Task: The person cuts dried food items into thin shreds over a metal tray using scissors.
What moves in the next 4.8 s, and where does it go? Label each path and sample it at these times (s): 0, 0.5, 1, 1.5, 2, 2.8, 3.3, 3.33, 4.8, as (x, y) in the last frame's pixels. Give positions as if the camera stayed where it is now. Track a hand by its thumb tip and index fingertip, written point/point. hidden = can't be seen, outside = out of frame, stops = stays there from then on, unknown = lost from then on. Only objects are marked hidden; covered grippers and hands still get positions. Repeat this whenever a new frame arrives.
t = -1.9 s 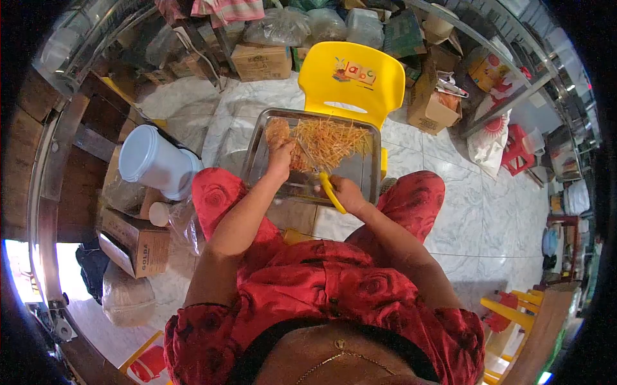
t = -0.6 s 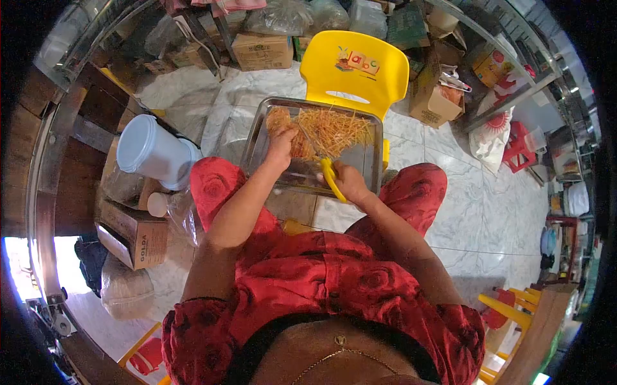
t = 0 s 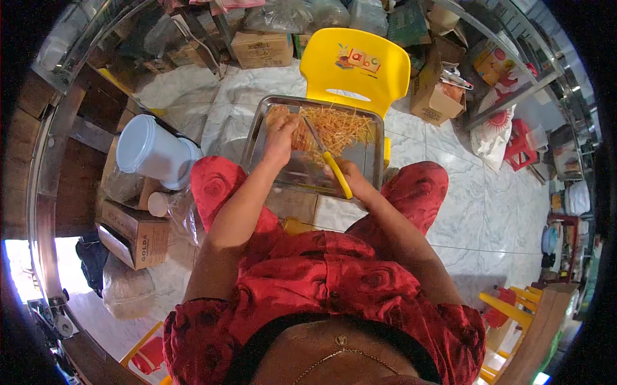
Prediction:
flat orange dried food piece: (298, 134) (285, 125) (289, 127) (294, 132) (299, 138) (288, 127) (287, 127) (287, 127) (298, 136)
left hand: (297, 121)/(298, 117) (278, 109)/(279, 108) (282, 113)/(283, 109) (285, 119)/(285, 113) (297, 123)/(299, 119) (280, 115)/(282, 111) (279, 113)/(280, 112) (278, 113)/(279, 112) (292, 121)/(294, 118)

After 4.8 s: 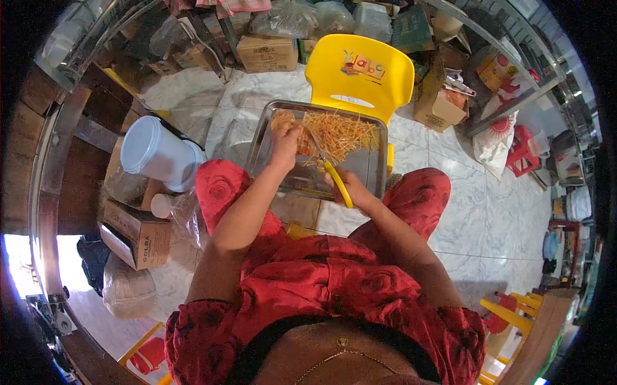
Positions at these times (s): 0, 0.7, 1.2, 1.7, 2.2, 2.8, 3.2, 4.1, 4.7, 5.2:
flat orange dried food piece: (303, 141) (307, 144) (292, 132) (289, 131) (292, 133) (294, 136) (297, 139) (296, 142) (296, 147) (297, 148)
left hand: (297, 126)/(299, 123) (302, 128)/(304, 125) (286, 118)/(288, 114) (281, 116)/(283, 114) (285, 118)/(287, 115) (287, 120)/(288, 116) (291, 122)/(293, 118) (290, 126)/(293, 124) (292, 134)/(294, 132) (292, 133)/(294, 130)

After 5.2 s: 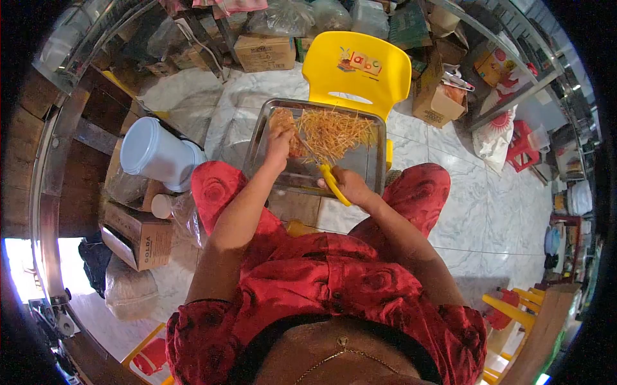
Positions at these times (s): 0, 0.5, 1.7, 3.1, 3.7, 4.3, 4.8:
flat orange dried food piece: (295, 145) (300, 148) (309, 154) (287, 130) (288, 131) (291, 135) (294, 137)
left hand: (290, 131)/(292, 128) (296, 130)/(301, 128) (309, 139)/(311, 134) (281, 114)/(285, 114) (279, 116)/(282, 111) (286, 120)/(289, 115) (290, 121)/(294, 117)

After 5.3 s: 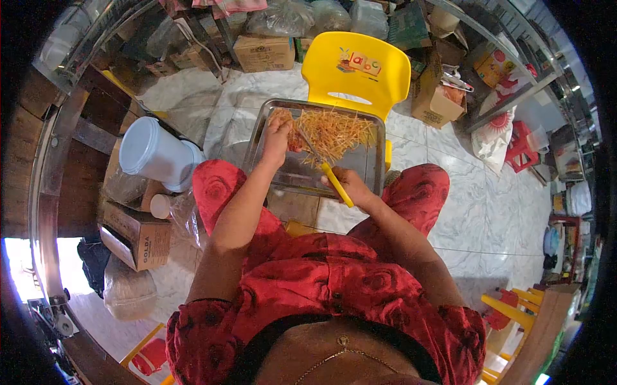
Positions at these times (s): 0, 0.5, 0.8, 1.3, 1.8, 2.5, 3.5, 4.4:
flat orange dried food piece: (294, 140) (294, 143) (294, 145) (295, 146) (297, 147) (300, 147) (306, 153) (305, 154)
left hand: (289, 122)/(292, 118) (290, 126)/(291, 123) (290, 127)/(292, 123) (291, 129)/(293, 124) (291, 129)/(295, 127) (295, 127)/(299, 124) (303, 135)/(307, 133) (303, 136)/(305, 134)

